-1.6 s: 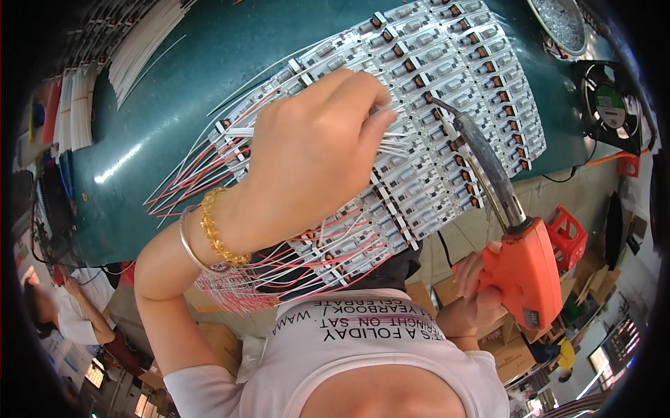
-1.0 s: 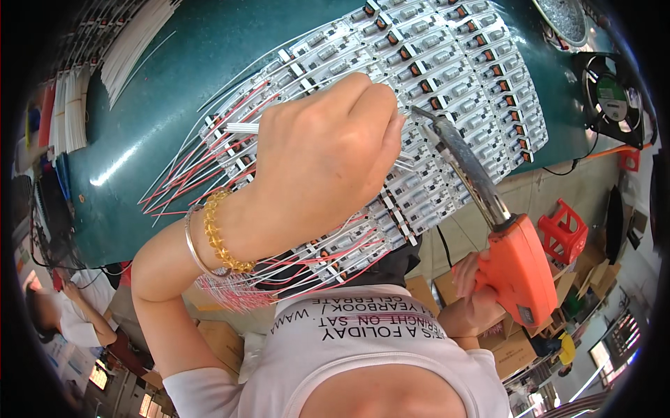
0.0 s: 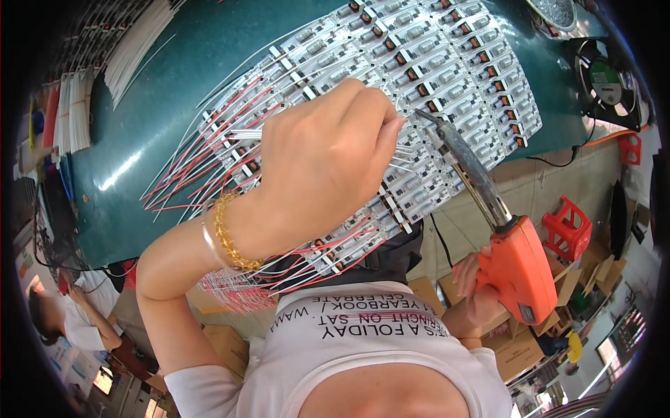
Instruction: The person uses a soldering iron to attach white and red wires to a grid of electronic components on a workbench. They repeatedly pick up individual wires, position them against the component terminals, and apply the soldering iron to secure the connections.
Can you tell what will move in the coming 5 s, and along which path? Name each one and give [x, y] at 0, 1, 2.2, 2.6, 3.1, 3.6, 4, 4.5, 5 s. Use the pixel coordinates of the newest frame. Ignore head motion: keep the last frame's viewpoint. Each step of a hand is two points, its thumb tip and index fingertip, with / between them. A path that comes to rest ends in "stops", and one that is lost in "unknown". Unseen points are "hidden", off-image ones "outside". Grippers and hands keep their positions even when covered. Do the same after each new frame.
orange soldering gun: [511, 236] [521, 250] [522, 256] [506, 256] [517, 257] [508, 267] [512, 269] [509, 265] [516, 270]
bunch of white wires: [319, 144] [325, 156] [331, 162] [335, 169] [334, 172] [343, 185] [343, 184] [340, 184] [348, 190]
left hand: [383, 125]/[378, 122] [387, 143]/[385, 140] [395, 149]/[392, 147] [397, 151]/[397, 152] [396, 149]/[398, 149] [406, 159]/[408, 160] [407, 160]/[406, 161] [407, 159]/[406, 159] [408, 169]/[411, 164]
right hand: [485, 303]/[484, 232] [493, 315]/[489, 238] [490, 316]/[491, 245] [476, 317]/[482, 256] [485, 316]/[488, 249] [479, 322]/[486, 262] [479, 324]/[484, 267] [477, 323]/[480, 264] [486, 324]/[489, 256]

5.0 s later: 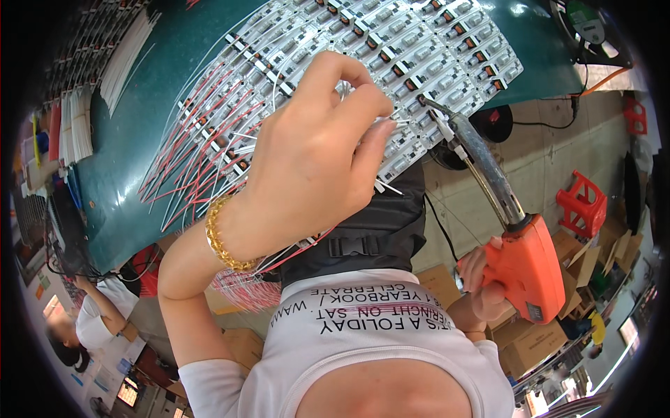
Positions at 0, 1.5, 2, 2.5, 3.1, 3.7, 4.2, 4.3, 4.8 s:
orange soldering gun: [522, 234] [521, 240] [515, 251] [512, 254] [520, 252] [555, 192] [581, 129] [559, 115] [556, 115]
bunch of white wires: [316, 156] [322, 164] [329, 172] [330, 173] [331, 173] hidden hidden hidden hidden
left hand: [377, 128]/[377, 121] [388, 133]/[386, 129] [395, 147]/[390, 143] [396, 146]/[393, 142] [399, 144]/[394, 141] [139, 72]/[139, 83] outside outside outside
right hand: [493, 299]/[491, 223] [497, 303]/[493, 232] [490, 311]/[479, 267] [486, 308]/[471, 294] [489, 311]/[494, 242] [524, 261]/[520, 187] [541, 208]/[565, 145] [538, 190]/[556, 138] [506, 122]/[502, 103]

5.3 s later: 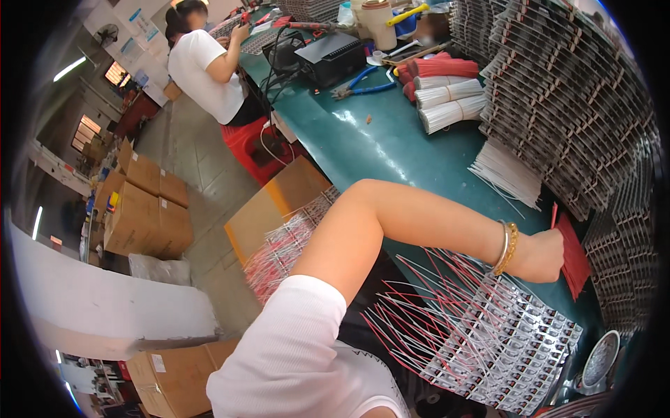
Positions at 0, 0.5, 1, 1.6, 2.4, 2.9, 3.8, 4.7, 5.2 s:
orange soldering gun: outside outside [529, 407] [518, 402] [520, 412] [511, 407] outside [500, 414] outside
bunch of red wires: [553, 238] [520, 268] [521, 284] [521, 285] [521, 291] [517, 291] [516, 297] stops
left hand: [535, 269]/[535, 265] [534, 287]/[535, 283] [537, 304]/[534, 299] [534, 304]/[534, 300] [533, 310]/[537, 308] [531, 312]/[532, 310] [528, 317]/[530, 316] unknown
right hand: [509, 403]/[520, 394] outside outside/[506, 408] outside/[490, 412] outside/[499, 411] outside/[489, 414] outside outside/[478, 417] outside/[486, 417]

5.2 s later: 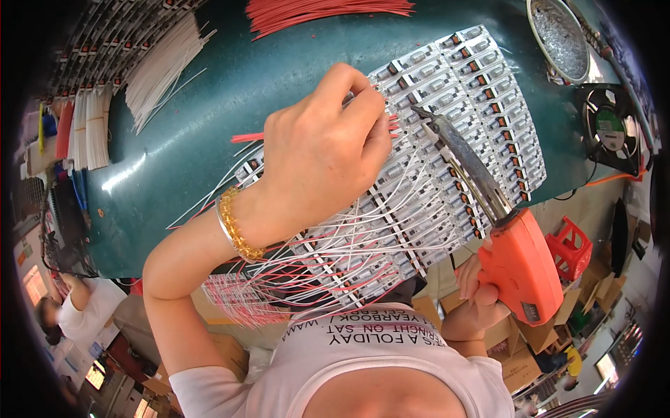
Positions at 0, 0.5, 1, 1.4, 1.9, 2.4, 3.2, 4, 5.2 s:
orange soldering gun: [511, 229] [517, 233] [504, 231] [515, 236] [523, 247] [511, 248] [516, 258] [516, 261] [515, 266]
bunch of red wires: [316, 133] [319, 134] [322, 146] [321, 144] [331, 153] [329, 159] [342, 171] [341, 175] [350, 189]
left hand: [370, 119]/[366, 121] [374, 123]/[369, 119] [378, 132]/[375, 132] [379, 132]/[374, 132] [388, 144]/[384, 139] [383, 147]/[380, 146] [394, 164]/[391, 161] [397, 162]/[395, 158] [403, 172]/[403, 171]
right hand: [488, 300]/[492, 233] [498, 296]/[495, 235] [485, 296]/[488, 241] [501, 290]/[489, 245] [500, 310]/[497, 247] [484, 306]/[492, 254] [495, 310]/[491, 261] [495, 319]/[494, 258] [490, 323]/[493, 261]

